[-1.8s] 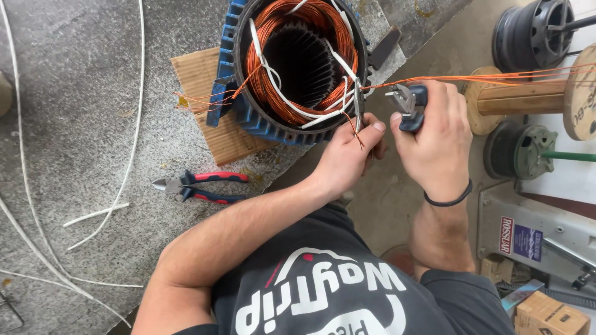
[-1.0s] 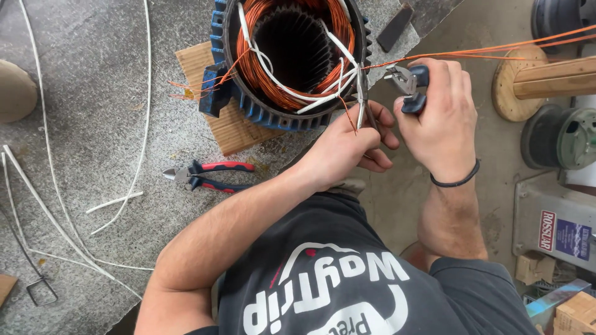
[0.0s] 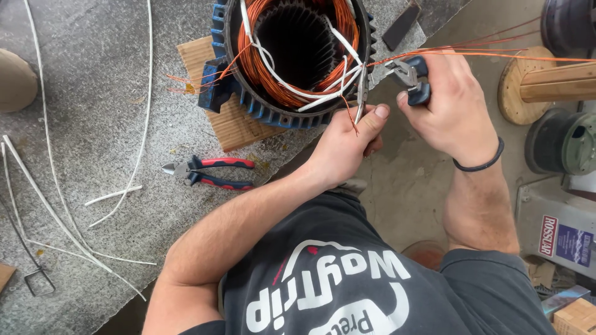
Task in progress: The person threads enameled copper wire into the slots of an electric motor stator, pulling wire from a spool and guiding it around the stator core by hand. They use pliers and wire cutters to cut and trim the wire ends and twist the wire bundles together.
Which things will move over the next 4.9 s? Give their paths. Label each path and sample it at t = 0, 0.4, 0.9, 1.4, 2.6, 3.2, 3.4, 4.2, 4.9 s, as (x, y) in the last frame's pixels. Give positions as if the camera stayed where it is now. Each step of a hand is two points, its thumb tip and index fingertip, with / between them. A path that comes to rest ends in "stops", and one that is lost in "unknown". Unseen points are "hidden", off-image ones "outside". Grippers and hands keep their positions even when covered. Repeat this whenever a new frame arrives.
red and blue combination pliers: (412, 77) (412, 66) (407, 67) (375, 19) (390, 73) (387, 63) (378, 31) outside (385, 30)
small metal needle-nose pliers: (361, 95) (363, 93) (362, 92) (349, 92) (346, 96) (344, 96) (341, 96) (351, 115) (170, 179)
long twisted copper wire bundle: (447, 52) (458, 51) (465, 50) (450, 54) (456, 47) (456, 38) (438, 44) (461, 80) (454, 75)
left hand: (384, 109)/(382, 133) (386, 109)/(380, 134) (385, 107)/(378, 133) (371, 105)/(368, 133) (369, 112)/(369, 131) (366, 110)/(365, 133) (362, 113)/(365, 134) (371, 132)/(374, 142) (193, 183)/(184, 187)
right hand: (404, 96)/(416, 63) (411, 81)/(415, 50) (409, 86)/(419, 55) outside (387, 84)/(393, 41) (384, 66)/(389, 45) (363, 15)/outside outside (367, 40)/(381, 13)

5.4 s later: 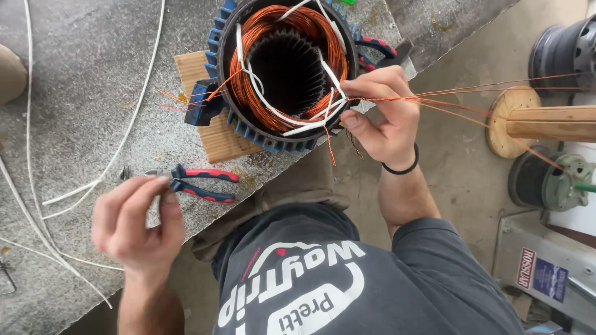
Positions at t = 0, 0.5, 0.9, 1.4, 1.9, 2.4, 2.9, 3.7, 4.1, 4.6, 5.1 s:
blue motor stator with copper windings: (285, 69) (266, 67) (265, 71) (274, 83) (262, 72) (261, 68) (258, 55) (265, 66) (271, 67) (284, 67) (260, 68)
long twisted copper wire bundle: (419, 99) (411, 121) (424, 131) (421, 126) (413, 71) stops
left hand: (157, 186)/(149, 177) (330, 99)/(336, 85) (334, 109)/(336, 96) (324, 93)/(330, 91) (259, 114)/(256, 108) (253, 118)/(252, 114) (275, 118)/(285, 101) (289, 124)/(286, 117) (305, 122)/(296, 123) (339, 102)/(324, 107) (315, 114)/(306, 115)
right hand: (345, 110)/(351, 80) (352, 100)/(353, 94) (536, 163)/(504, 144) (384, 111)/(391, 94) (327, 82)/(307, 77) (325, 61)/(306, 42) (324, 72)/(307, 61) (327, 81)/(317, 62) (334, 73)/(321, 58) (339, 74)/(333, 60) (349, 86)/(328, 76)

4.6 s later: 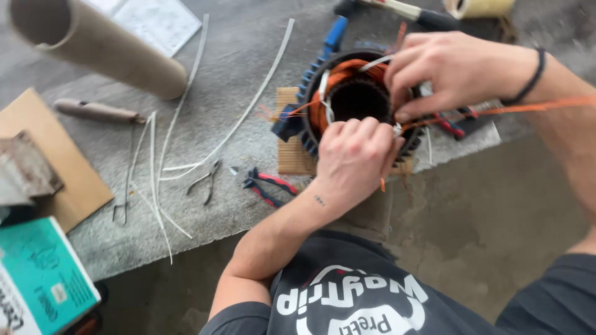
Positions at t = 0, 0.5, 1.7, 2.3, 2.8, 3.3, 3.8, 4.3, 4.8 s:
blue motor stator with copper windings: (359, 107) (339, 104) (352, 116) (370, 122) (389, 129) (396, 126) (390, 110) (390, 103) (388, 108)
long twisted copper wire bundle: (489, 112) (489, 112) (441, 85) (398, 92) (355, 99) (347, 133) (365, 131) (405, 120) (409, 131)
left hand: (398, 140)/(384, 142) (375, 146)/(367, 145) (393, 148)/(384, 149) (408, 145)/(399, 145) (423, 151)/(416, 147) (421, 147)/(410, 146) (409, 132)/(404, 131) (400, 128)/(400, 124) (392, 137)/(395, 131)
right hand: (404, 120)/(401, 108) (410, 130)/(393, 118) (397, 131)/(401, 120) (412, 133)/(412, 121) (419, 139)/(415, 132) (424, 140)/(417, 134) (414, 124)/(414, 117) (413, 109)/(410, 103) (416, 115)/(413, 112)

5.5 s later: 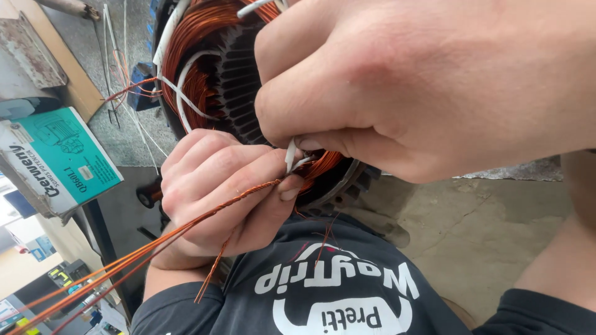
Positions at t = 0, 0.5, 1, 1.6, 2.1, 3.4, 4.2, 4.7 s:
blue motor stator with copper windings: (251, 93) (233, 108) (193, 109) (173, 113) (248, 106) (224, 112) (227, 118) (233, 135)
long twisted copper wire bundle: (191, 225) (196, 252) (172, 269) (192, 284) (92, 303) (143, 291) (120, 325) (100, 278)
left hand: (293, 168)/(292, 156) (283, 161)/(255, 162) (255, 170)/(231, 171) (272, 193)/(245, 187) (265, 182)/(244, 177) (252, 179)/(239, 171) (254, 192)/(236, 192) (261, 232)/(243, 238)
right hand: (322, 152)/(328, 142) (275, 139)/(269, 126) (237, 171)/(276, 152) (261, 167)/(300, 163) unknown

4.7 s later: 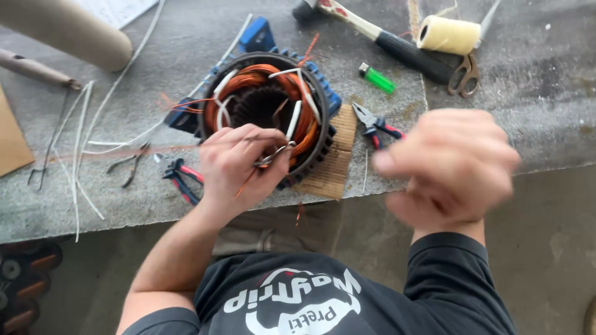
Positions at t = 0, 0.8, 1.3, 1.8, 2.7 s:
blue motor stator with copper windings: (264, 114) (237, 125) (219, 99) stops
long twisted copper wire bundle: (196, 146) (362, 96) (455, 126) (414, 172) (371, 142)
left hand: (286, 149)/(281, 143) (233, 188)/(222, 169) (254, 248)/(258, 243) (278, 239)/(285, 238) (218, 249)/(233, 238)
right hand: (389, 180)/(383, 159) (269, 144)/(286, 130) (379, 173)/(373, 183) (327, 106)/(338, 131) (294, 105)/(293, 111)

